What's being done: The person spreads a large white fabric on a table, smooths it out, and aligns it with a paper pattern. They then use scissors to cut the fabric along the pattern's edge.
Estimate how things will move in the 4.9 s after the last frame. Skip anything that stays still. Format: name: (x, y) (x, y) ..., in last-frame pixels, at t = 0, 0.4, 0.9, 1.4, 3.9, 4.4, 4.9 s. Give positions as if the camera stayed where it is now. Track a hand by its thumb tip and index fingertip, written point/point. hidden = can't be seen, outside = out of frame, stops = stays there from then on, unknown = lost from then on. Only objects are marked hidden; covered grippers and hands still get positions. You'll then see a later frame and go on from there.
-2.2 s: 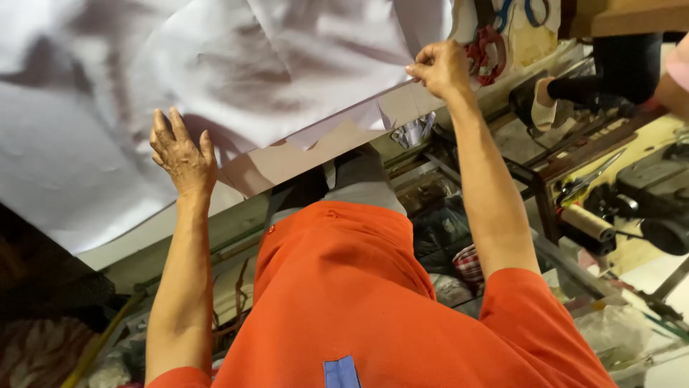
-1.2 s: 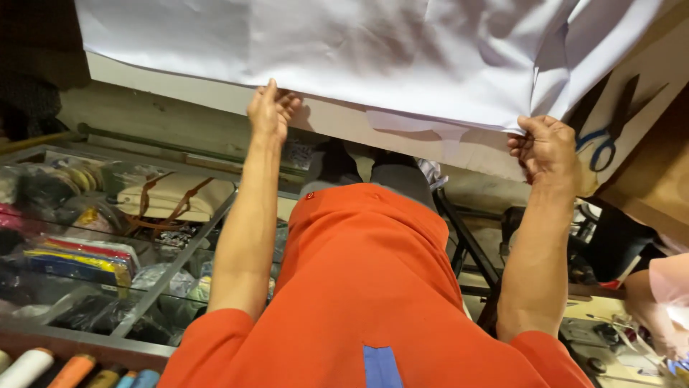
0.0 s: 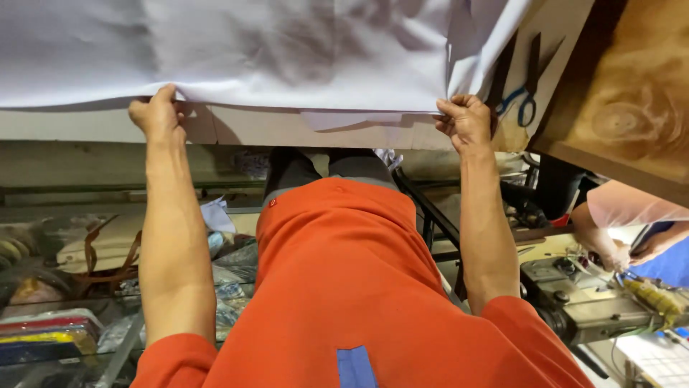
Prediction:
large white fabric: (269, 52) (263, 54) (259, 48) (240, 35) (148, 21) hidden hidden
white fabric offcut: (350, 120) (350, 120) (335, 116) (359, 89) (435, 42) (435, 42) (374, 26)
left hand: (173, 87)/(153, 90) (162, 93)/(152, 98) (315, 141)/(299, 120) (321, 114)/(325, 108) outside unknown
right hand: (438, 99)/(454, 98) (434, 102)/(442, 109) (450, 63)/(454, 67) (459, 28)/(464, 29) outside outside (400, 58)/(408, 45)

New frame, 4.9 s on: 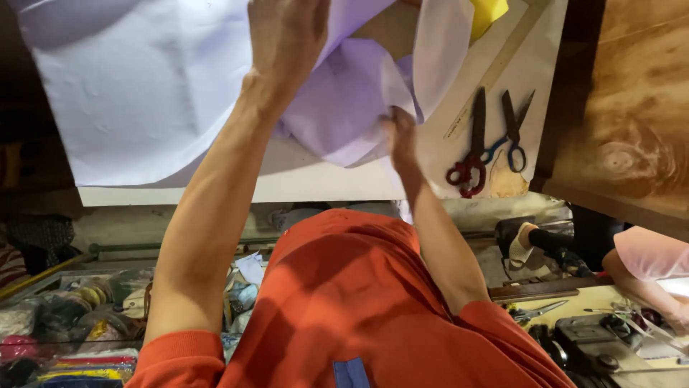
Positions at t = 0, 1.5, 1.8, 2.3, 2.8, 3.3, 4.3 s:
large white fabric: hidden (178, 35) (199, 18) outside (202, 49) (177, 82) (129, 104)
white fabric offcut: (344, 102) outside stops
yellow fabric piece: (487, 15) (487, 15) outside outside outside outside outside
right hand: (378, 123)/(385, 112) outside (379, 67)/(396, 20) outside unknown

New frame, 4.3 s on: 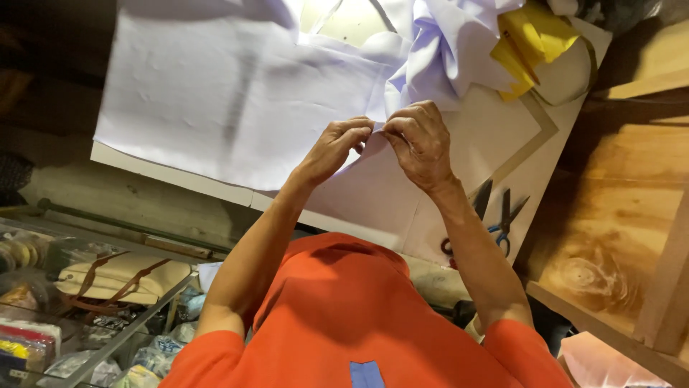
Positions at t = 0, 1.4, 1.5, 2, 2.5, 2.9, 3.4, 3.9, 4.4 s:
large white fabric: (242, 97) (239, 97) (239, 96) (240, 94) (240, 95) (230, 104) (252, 113) (295, 119) (313, 118)
left hand: (369, 131)/(382, 140) (377, 126)/(382, 125) (376, 126)/(381, 125) (377, 113)/(381, 114) (383, 109)/(386, 108) (375, 104)/(381, 101) (194, 164)/(200, 168) (246, 178)/(273, 191) (269, 164)/(267, 166)
right hand: (382, 127)/(385, 128) (384, 120)/(388, 126) (383, 120)/(388, 126) (387, 118)/(389, 122) (388, 109)/(393, 104) (386, 106)/(389, 100) (437, 113)/(447, 115) (455, 134)/(470, 141) (470, 140)/(476, 155)

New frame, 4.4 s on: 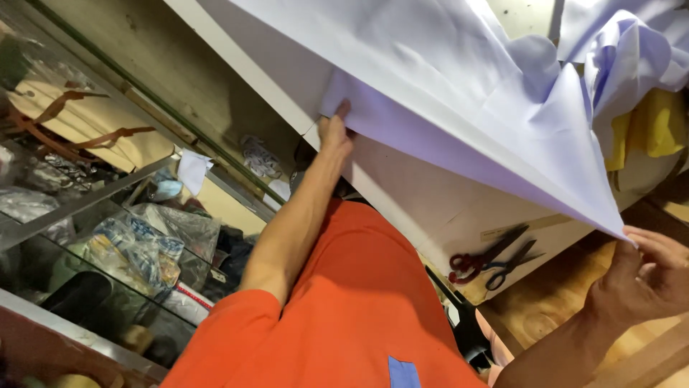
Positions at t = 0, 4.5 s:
large white fabric: (452, 92) (413, 8)
left hand: (351, 102)/(340, 99) (350, 31)/(342, 41)

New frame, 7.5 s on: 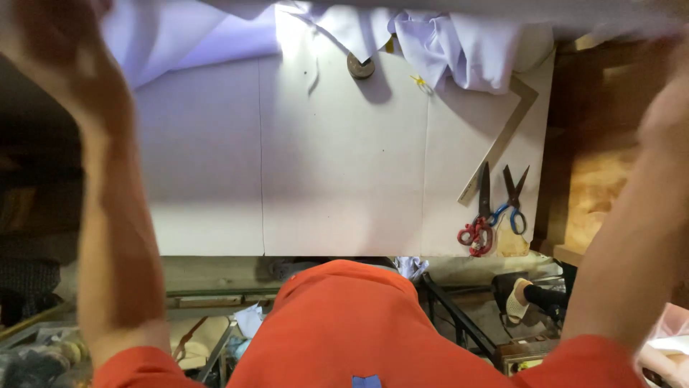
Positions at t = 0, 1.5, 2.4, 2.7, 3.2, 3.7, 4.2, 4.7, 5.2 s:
large white fabric: (205, 32) (292, 164) (264, 150) (257, 146) (252, 152) (253, 168) (237, 155) (215, 153) (216, 149)
round metal weight: (361, 67) (361, 67) (361, 67) (361, 67) (361, 67) (356, 61) (368, 57) (127, 61) (97, 38)
left hand: (92, 11)/(115, 24) (236, 217)/(231, 221) (243, 229)/(239, 233) (241, 230)/(235, 235) (239, 230)/(231, 236) (236, 230)/(231, 235) (233, 228)/(230, 230) (226, 226)/(227, 229) (224, 227)/(224, 236)
right hand: (679, 45)/(640, 55) (426, 234)/(431, 227) (328, 206)/(338, 179) (335, 82)/(337, 64) (341, 96)/(344, 99) (341, 65)/(369, 51) (339, 49)/(376, 29) (132, 61)/(127, 52) (93, 49)/(86, 44)

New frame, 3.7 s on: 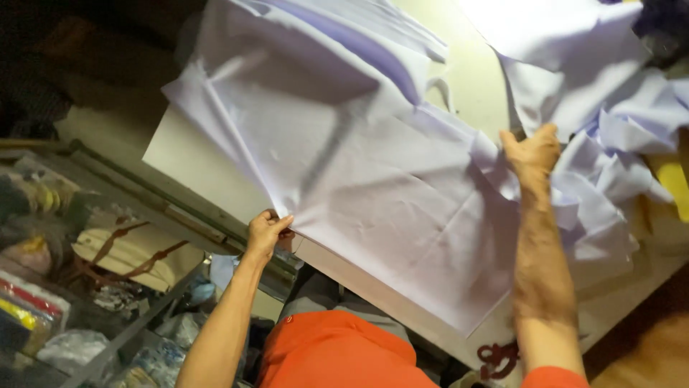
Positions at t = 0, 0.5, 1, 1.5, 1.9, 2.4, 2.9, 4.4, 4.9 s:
large white fabric: (344, 167) (340, 146) (319, 130) (325, 129) (328, 133) (343, 148) (340, 151) (361, 161) (371, 142)
round metal weight: (521, 138) (562, 164) outside outside hidden hidden hidden hidden hidden
left hand: (292, 217)/(284, 219) (291, 214)/(286, 213) (286, 210)/(285, 211) (285, 210)/(279, 219) (290, 213)/(288, 215) (293, 214)/(291, 213) (207, 135)/(206, 142) unknown
right hand: (505, 132)/(540, 136) (537, 135)/(592, 142) outside outside outside (325, 207)/(351, 183) (302, 208)/(323, 181) (300, 221)/(316, 195) (307, 219)/(323, 196)

